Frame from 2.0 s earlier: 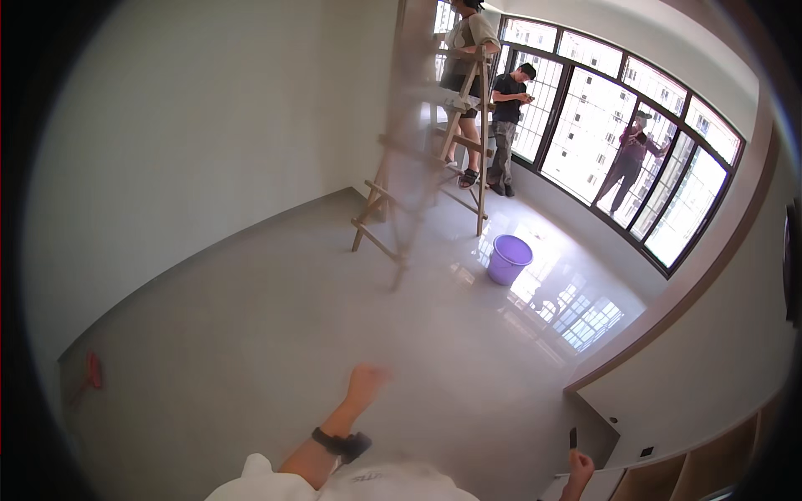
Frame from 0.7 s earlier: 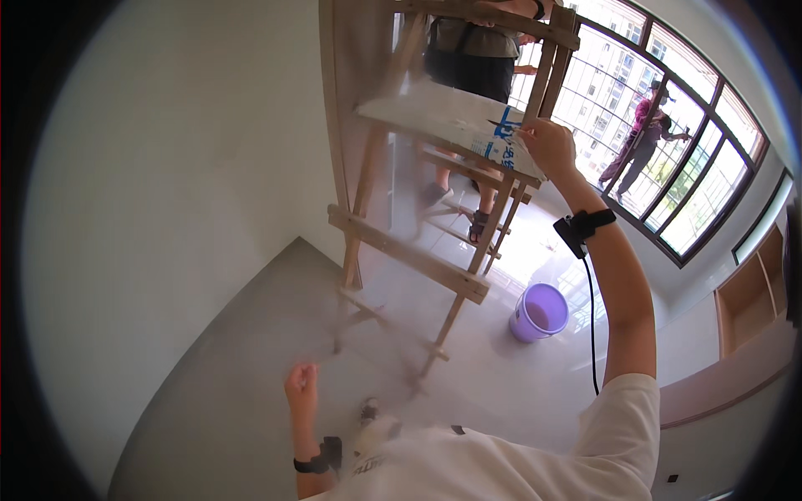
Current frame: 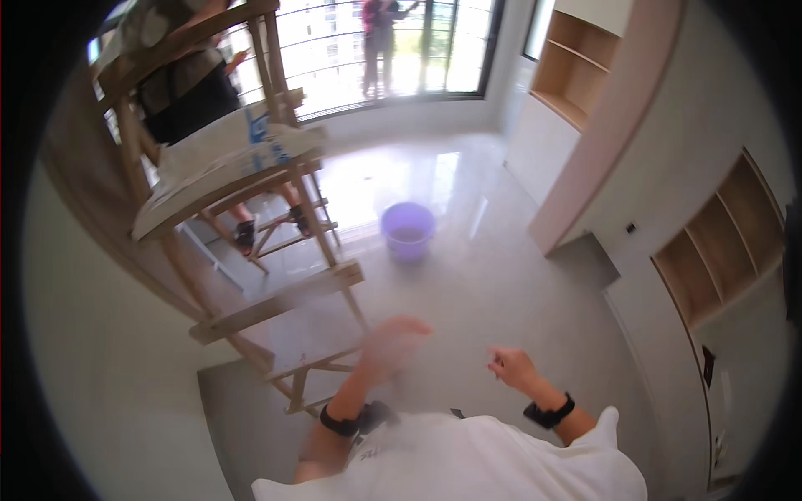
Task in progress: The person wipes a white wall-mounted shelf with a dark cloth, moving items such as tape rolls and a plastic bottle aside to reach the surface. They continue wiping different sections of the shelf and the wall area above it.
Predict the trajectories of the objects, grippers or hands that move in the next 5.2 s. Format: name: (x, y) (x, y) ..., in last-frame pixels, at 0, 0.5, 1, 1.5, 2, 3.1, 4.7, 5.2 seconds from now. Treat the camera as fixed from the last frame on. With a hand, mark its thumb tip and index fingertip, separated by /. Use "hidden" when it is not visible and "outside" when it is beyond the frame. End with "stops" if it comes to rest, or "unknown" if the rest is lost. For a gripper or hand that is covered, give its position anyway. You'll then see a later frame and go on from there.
dark brown cloth: (708, 364) (708, 364) (708, 364) (708, 364) (711, 361) (713, 391) (701, 359) (709, 383)
right hand: (487, 365)/(485, 351) (596, 471)/(590, 471) (603, 477)/(597, 480) (609, 498)/outside (705, 369)/(704, 371) (715, 386)/(717, 387) (694, 362)/(697, 357) (704, 383)/(705, 381)

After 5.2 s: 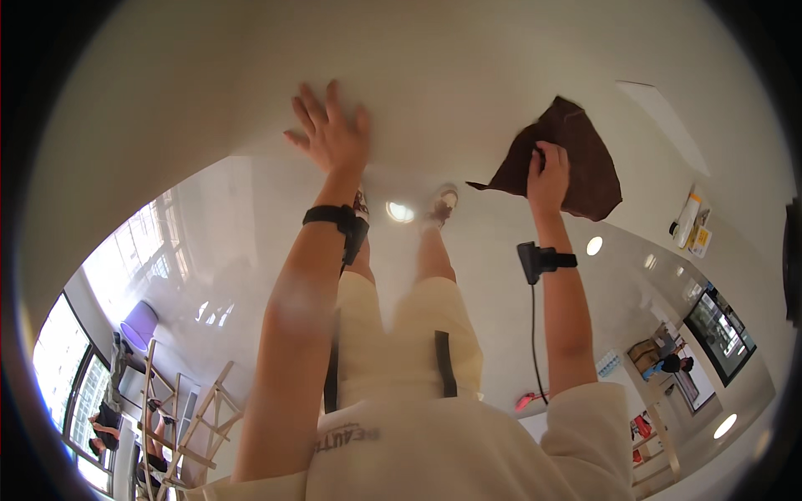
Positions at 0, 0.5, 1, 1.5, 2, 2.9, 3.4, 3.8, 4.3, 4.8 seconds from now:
dark brown cloth: (560, 163) (513, 138) (512, 141) (511, 146) (466, 126) (346, 121) (360, 115) (344, 85) (331, 94) (332, 86)
left hand: (361, 107)/(333, 81) (352, 108)/(325, 84) (354, 111)/(328, 86) (355, 115)/(331, 88) (362, 117)/(338, 89) (294, 243)/(297, 237) (338, 205)/(326, 185) (392, 185)/(359, 171) (376, 210)/(352, 202) (343, 126)/(320, 130)
right hand: (535, 154)/(539, 141) (457, 133)/(467, 130) (464, 140)/(475, 140) (461, 135)/(473, 137) (400, 136)/(410, 126) (327, 161)/(302, 141) (350, 144)/(333, 117) (307, 103)/(281, 94) (290, 91)/(262, 96) (294, 95)/(270, 104)

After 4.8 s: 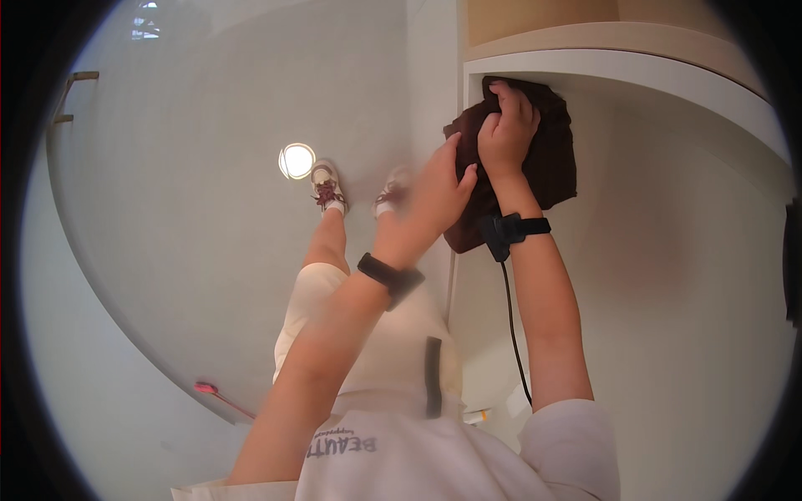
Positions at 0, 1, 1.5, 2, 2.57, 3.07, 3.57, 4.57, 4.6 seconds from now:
dark brown cloth: (514, 157) (504, 155) (506, 158) (507, 158) (506, 159) (505, 158) (507, 154) (534, 165) (530, 164)
left hand: (471, 168)/(459, 138) (486, 179)/(487, 129) (498, 184)/(497, 159) (499, 180)/(497, 158) (500, 180)/(498, 159) (501, 182)/(498, 161) (500, 189)/(500, 159) (518, 192)/(528, 160) (515, 194)/(523, 161)
right hand: (500, 112)/(493, 85) (479, 127)/(479, 109) (483, 104)/(483, 92) (487, 101)/(484, 89) (493, 108)/(489, 98) (485, 113)/(480, 104) (494, 113)/(494, 101) (559, 117)/(571, 111) (549, 114)/(560, 105)

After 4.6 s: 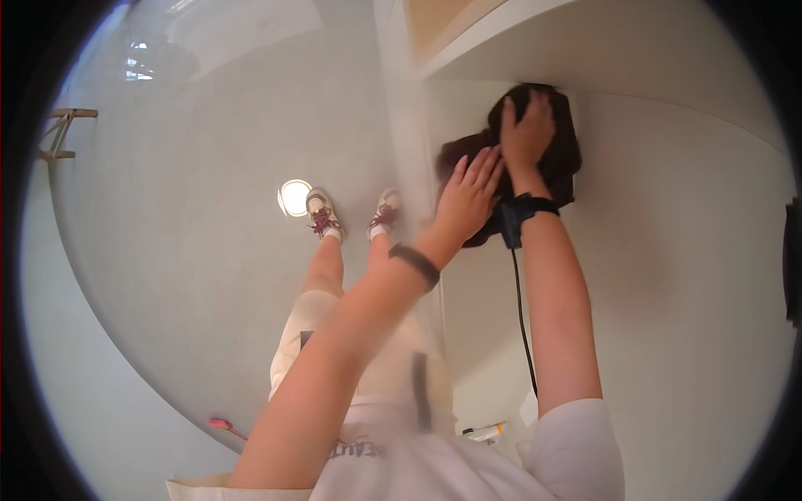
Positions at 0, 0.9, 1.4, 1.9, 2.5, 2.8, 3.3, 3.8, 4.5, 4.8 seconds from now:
dark brown cloth: (510, 163) (490, 197) (484, 191) (486, 192) (493, 199) (494, 189) (482, 183) (480, 198) (487, 192) (491, 164)
left hand: (498, 197)/(501, 160) (475, 250)/(474, 219) (476, 252)/(476, 220) (475, 256)/(476, 222) (476, 253)/(477, 222) (474, 254)/(476, 228) (474, 253)/(473, 224) (474, 257)/(474, 231) (468, 245)/(475, 210) (477, 196)/(496, 155)
right hand: (522, 106)/(534, 96) (462, 156)/(447, 135) (451, 146)/(439, 120) (448, 159)/(437, 133) (490, 137)/(495, 117) (455, 118)/(454, 105) (450, 113)/(442, 102) (442, 152)/(429, 146) (521, 117)/(535, 105) (543, 104)/(564, 100)

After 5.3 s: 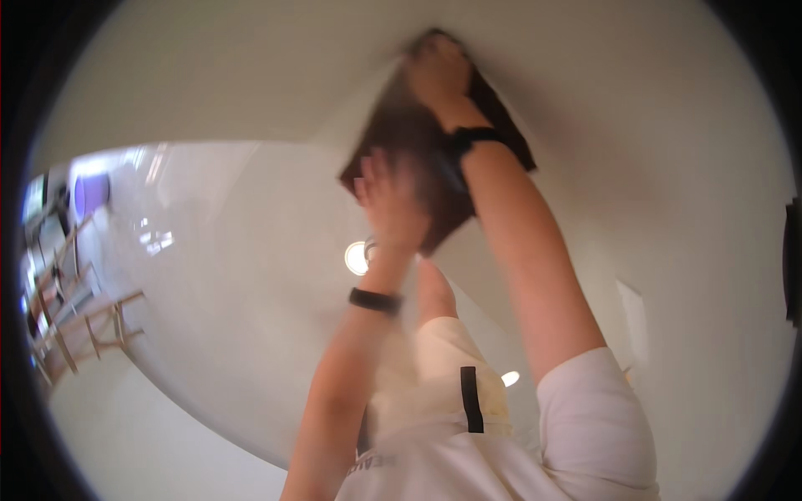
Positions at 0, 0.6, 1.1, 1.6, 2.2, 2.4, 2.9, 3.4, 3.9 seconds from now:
dark brown cloth: (432, 144) (580, 287) (526, 231) (604, 345) (583, 328) (613, 340) (605, 368) (575, 353) (571, 362)
left hand: (412, 198)/(400, 154) (570, 307)/(596, 271) (500, 221)/(517, 181) (591, 358)/(615, 337) (573, 329)/(588, 301) (601, 341)/(628, 322) (592, 368)/(618, 357) (549, 382)/(571, 348) (547, 356)/(576, 343)
right hand: (405, 62)/(426, 49) (630, 284)/(640, 287) (549, 200)/(588, 182) (634, 330)/(648, 332) (597, 315)/(615, 297) (632, 329)/(641, 322) (620, 368)/(623, 381) (580, 344)/(597, 336) (570, 372)/(582, 378)

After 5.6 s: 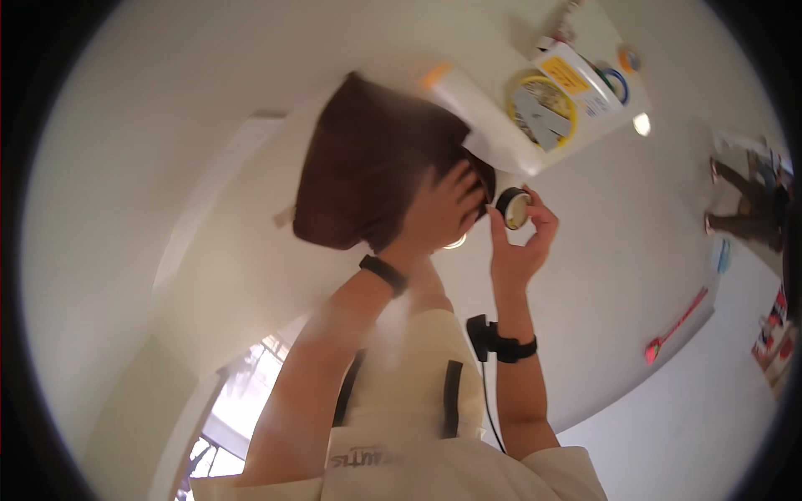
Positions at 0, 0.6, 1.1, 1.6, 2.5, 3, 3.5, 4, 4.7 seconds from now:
dark brown cloth: (382, 163) (380, 166) (380, 171) (377, 174) (379, 169) (383, 165) (380, 172) (379, 171) (399, 164)
small black tape roll: (514, 208) (327, 225) (238, 239) stops
plastic masking film roll with orange tape edge: (482, 116) (482, 116) (475, 111) (430, 158) (268, 255) (241, 256) (286, 246) stops
yellow bowl of screws and metal parts: (541, 113) (541, 113) (541, 113) (541, 113) (541, 113) (541, 113) (546, 114) (541, 114) (447, 130)
left hand: (472, 219)/(474, 192) (460, 236)/(465, 215) (459, 237)/(462, 215) (463, 231)/(465, 202) (468, 228)/(472, 198) (459, 236)/(463, 212) (451, 233)/(461, 214) (453, 233)/(461, 213) (469, 222)/(485, 198)
right hand: (489, 208)/(526, 207) (244, 250)/(237, 249) (481, 143)/(495, 87) (444, 156)/(397, 153) (265, 276)/(265, 234) (264, 279)/(254, 246) (535, 143)/(577, 122) (521, 138)/(564, 113) (448, 166)/(474, 108)

